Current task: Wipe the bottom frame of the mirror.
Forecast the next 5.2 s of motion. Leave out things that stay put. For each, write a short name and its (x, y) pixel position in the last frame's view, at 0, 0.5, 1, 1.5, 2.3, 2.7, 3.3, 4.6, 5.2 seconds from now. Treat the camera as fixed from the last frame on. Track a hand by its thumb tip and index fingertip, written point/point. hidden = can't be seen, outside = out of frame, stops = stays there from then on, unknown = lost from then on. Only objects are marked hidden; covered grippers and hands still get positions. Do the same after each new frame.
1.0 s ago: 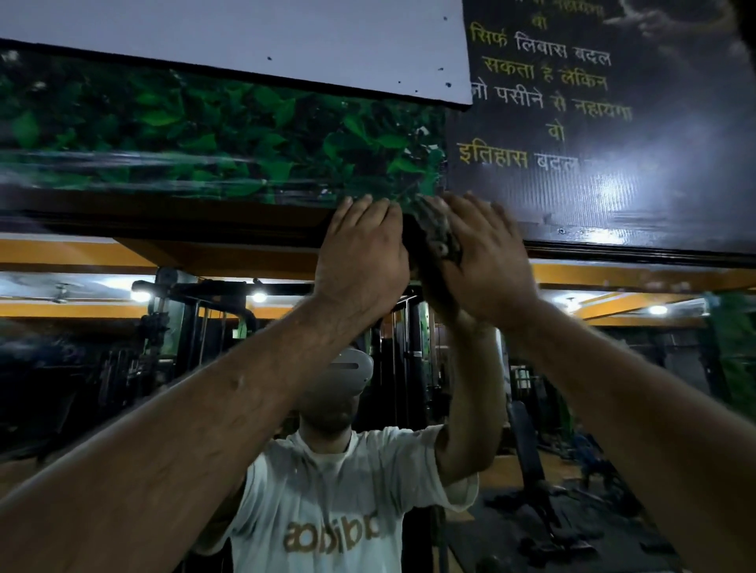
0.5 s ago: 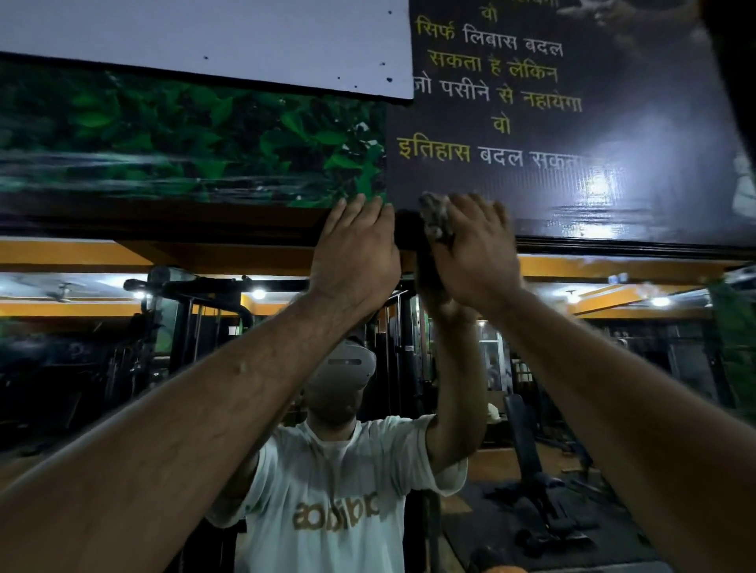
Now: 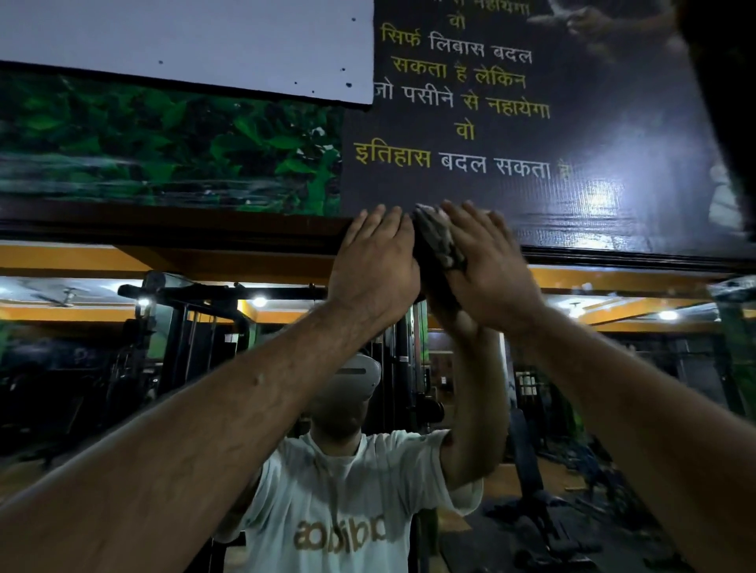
grey checked cloth: (437, 236) (516, 229) (543, 242) (565, 239) (656, 243) (701, 235) outside outside outside
left hand: (410, 242)/(402, 202) (468, 245)/(463, 210) (513, 243)/(504, 212) (545, 238)/(544, 233) (639, 249)/(623, 220) (674, 251)/(658, 224) (734, 257)/(721, 225) outside (601, 563)/(565, 515)
right hand: (447, 254)/(440, 213) (516, 242)/(507, 211) (558, 262)/(542, 220) (577, 244)/(559, 226) (675, 254)/(649, 226) (722, 245)/(686, 227) outside/(743, 233) outside outside

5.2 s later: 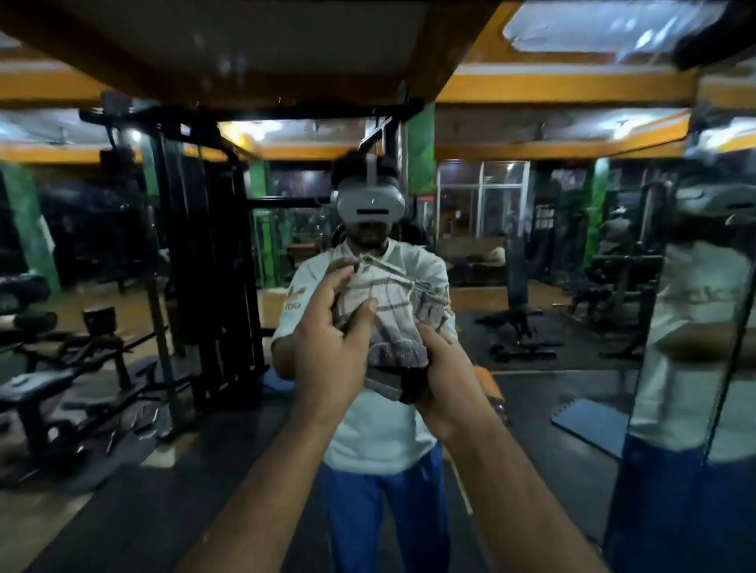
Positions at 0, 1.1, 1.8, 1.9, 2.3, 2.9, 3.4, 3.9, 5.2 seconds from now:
grey checked cloth: (390, 324) outside hidden hidden hidden hidden hidden hidden hidden
left hand: (369, 298)/(355, 268) outside unknown
right hand: (404, 321)/(379, 317) outside unknown

